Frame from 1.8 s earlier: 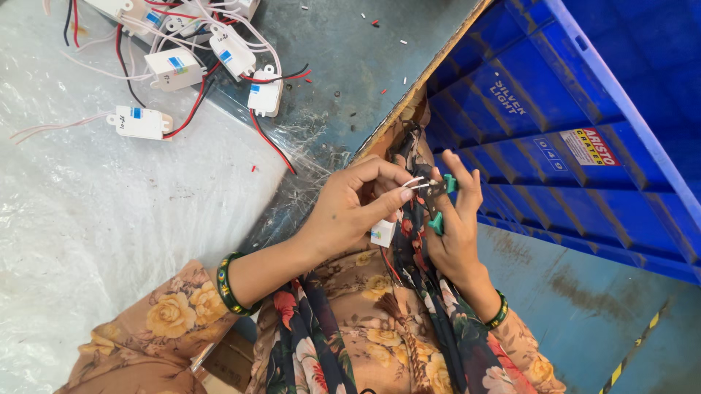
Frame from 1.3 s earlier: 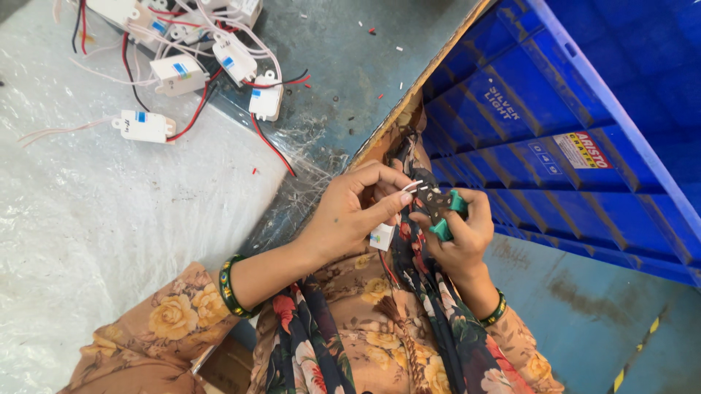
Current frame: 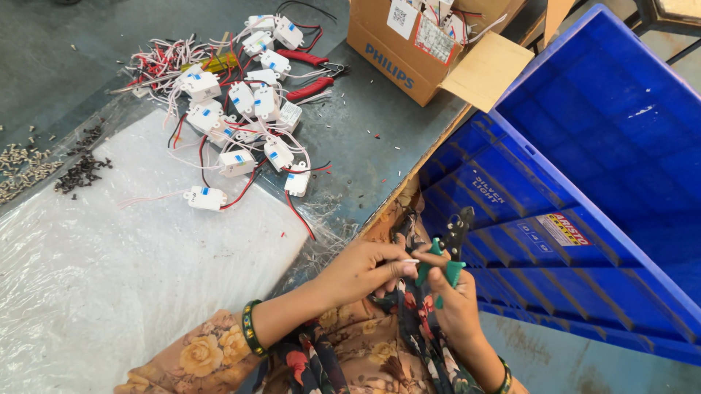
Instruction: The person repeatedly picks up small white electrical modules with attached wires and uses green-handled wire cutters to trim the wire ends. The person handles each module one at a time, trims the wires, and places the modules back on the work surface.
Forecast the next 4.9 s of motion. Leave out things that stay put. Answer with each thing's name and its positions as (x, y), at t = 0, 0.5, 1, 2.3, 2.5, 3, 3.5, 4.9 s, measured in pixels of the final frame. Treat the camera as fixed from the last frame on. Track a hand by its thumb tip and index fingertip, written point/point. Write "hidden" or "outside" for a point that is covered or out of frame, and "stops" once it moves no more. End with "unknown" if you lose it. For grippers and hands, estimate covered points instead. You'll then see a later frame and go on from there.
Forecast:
green-handled wire cutters: (450, 247) (442, 241) (453, 229) (411, 257) (413, 257) (419, 262) (412, 268) (470, 274)
left hand: (412, 266)/(414, 277) (402, 271)/(397, 282) (378, 254)/(386, 255) (386, 253)/(391, 249) (386, 252)/(392, 248) (386, 253)/(392, 248) (390, 252)/(384, 250) outside
right hand: (435, 270)/(417, 258) (411, 270)/(408, 267) (422, 258)/(423, 256) (406, 275)/(398, 245) (404, 271)/(402, 259) (398, 273)/(417, 262) (402, 278)/(400, 274) (471, 276)/(449, 275)

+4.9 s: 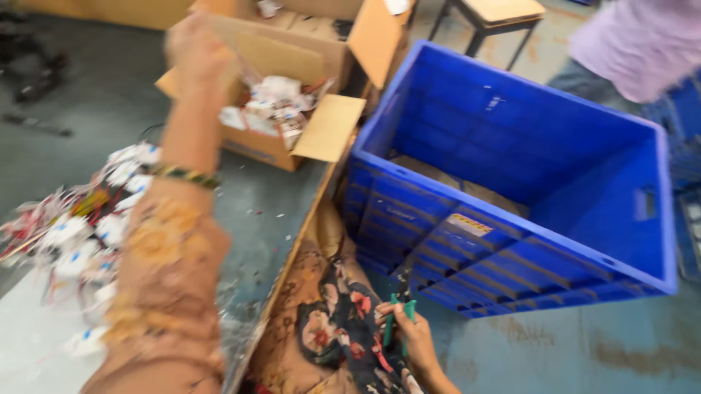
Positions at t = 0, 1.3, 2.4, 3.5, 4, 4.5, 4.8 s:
green-handled wire cutters: (401, 303) (437, 330) hidden hidden hidden hidden outside
left hand: outside/(207, 10) (205, 372)/(201, 364) outside unknown
right hand: (401, 305)/(384, 312) (431, 339)/(415, 341) outside outside outside outside outside

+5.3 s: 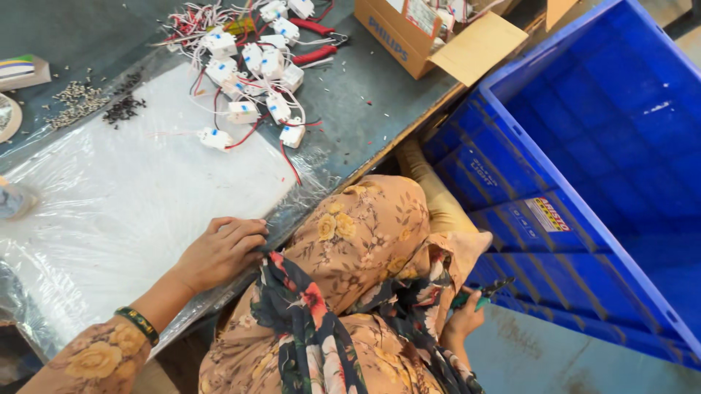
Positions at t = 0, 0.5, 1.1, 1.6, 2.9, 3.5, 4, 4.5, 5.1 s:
green-handled wire cutters: (482, 293) (476, 293) (466, 108) (421, 160) (369, 173) (361, 130) (358, 131) (342, 143) (345, 144)
white wired module: (291, 134) (291, 134) (291, 134) (291, 134) (282, 181) (293, 194) (298, 192) (301, 181) (297, 177)
left hand: (260, 259)/(262, 242) (251, 252)/(266, 235) (245, 258)/(261, 245) (238, 249)/(252, 238) (297, 145)/(302, 145) (322, 157)/(324, 159) (318, 154)/(322, 154) (303, 133)/(313, 135) (301, 133)/(309, 134)
right hand: (482, 289)/(464, 286) (486, 281)/(470, 279) (453, 114)/(439, 123) (410, 166)/(399, 173) (346, 181)/(343, 181) (334, 147)/(336, 145) (332, 150)/(334, 150) (344, 160)/(343, 142) (352, 167)/(340, 135)

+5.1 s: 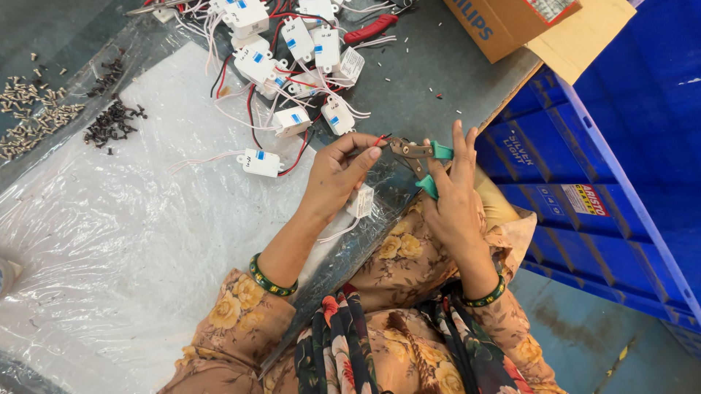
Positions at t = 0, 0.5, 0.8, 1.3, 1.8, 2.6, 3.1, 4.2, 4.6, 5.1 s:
green-handled wire cutters: (424, 160) (421, 158) (419, 159) (418, 159) (422, 159) (412, 165) (412, 164) (412, 173) (411, 174) (405, 183)
right hand: (431, 188)/(420, 149) (430, 192)/(418, 142) (429, 193)/(417, 143) (428, 192)/(417, 142) (431, 180)/(423, 154) (418, 191)/(412, 160) (418, 189)/(414, 166) (389, 189)/(415, 184) (389, 189)/(413, 185) (397, 199)/(391, 204)

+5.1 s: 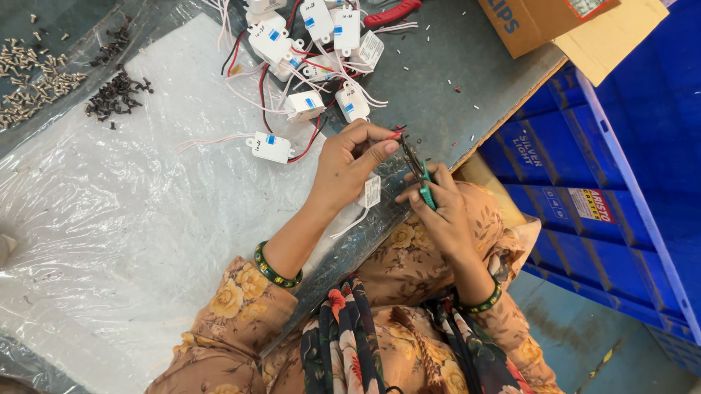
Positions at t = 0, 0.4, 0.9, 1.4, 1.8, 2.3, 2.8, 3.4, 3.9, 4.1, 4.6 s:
green-handled wire cutters: (419, 175) (460, 170) (455, 160) (433, 130) (422, 141) (420, 145) (418, 142) (422, 149) (424, 155) (424, 156) (421, 164)
left hand: (395, 146)/(396, 140) (390, 142)/(395, 137) (388, 137)/(397, 126) (379, 133)/(384, 126) (381, 132)/(379, 126) (381, 131)/(384, 128) (383, 134)/(385, 131) (384, 139)/(388, 135) (385, 140)/(387, 137) (385, 139)/(386, 136) (393, 148)/(391, 159)
right hand: (410, 192)/(402, 196) (467, 181)/(427, 178) (437, 172)/(428, 167) (433, 157)/(429, 134) (427, 170)/(421, 144) (426, 165)/(421, 148) (427, 171)/(411, 132) (426, 167)/(427, 152) (412, 166)/(430, 161) (411, 166)/(431, 165) (412, 179)/(413, 167)

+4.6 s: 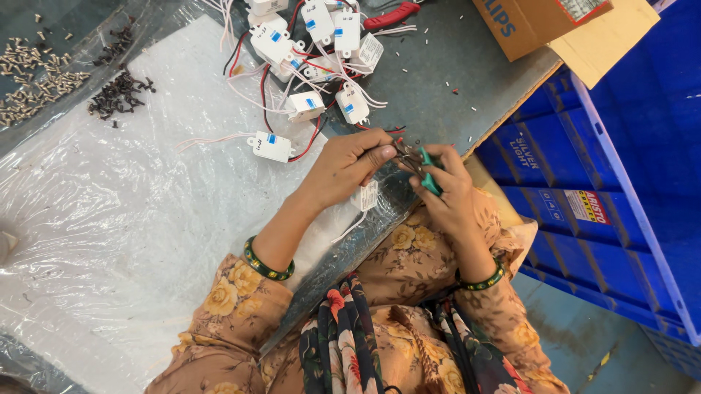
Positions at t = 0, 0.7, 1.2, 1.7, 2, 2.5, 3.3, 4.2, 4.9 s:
green-handled wire cutters: (419, 165) (417, 182) (480, 167) (456, 171) (455, 171) (450, 172) (453, 170) (460, 168) (470, 164)
white wired module: (367, 196) (368, 202) (359, 201) (364, 194) (360, 189) (356, 143) hidden hidden hidden
white wired module: (272, 146) (272, 146) (272, 146) (272, 146) (272, 146) (273, 147) (275, 149) (294, 152) (294, 152)
left hand: (393, 149)/(390, 159) (397, 150)/(399, 164) (383, 142)/(393, 153) (387, 141)/(396, 139) (377, 143)/(374, 137) (323, 104)/(305, 80) (410, 196)/(399, 191) (420, 210)/(414, 194) (409, 224)/(392, 210)
right hand: (410, 180)/(412, 168) (412, 203)/(394, 176) (476, 176)/(443, 152) (458, 182)/(428, 169) (448, 184)/(422, 173) (433, 189)/(417, 183) (431, 187)/(420, 180) (431, 188)/(431, 185) (446, 188)/(442, 184)

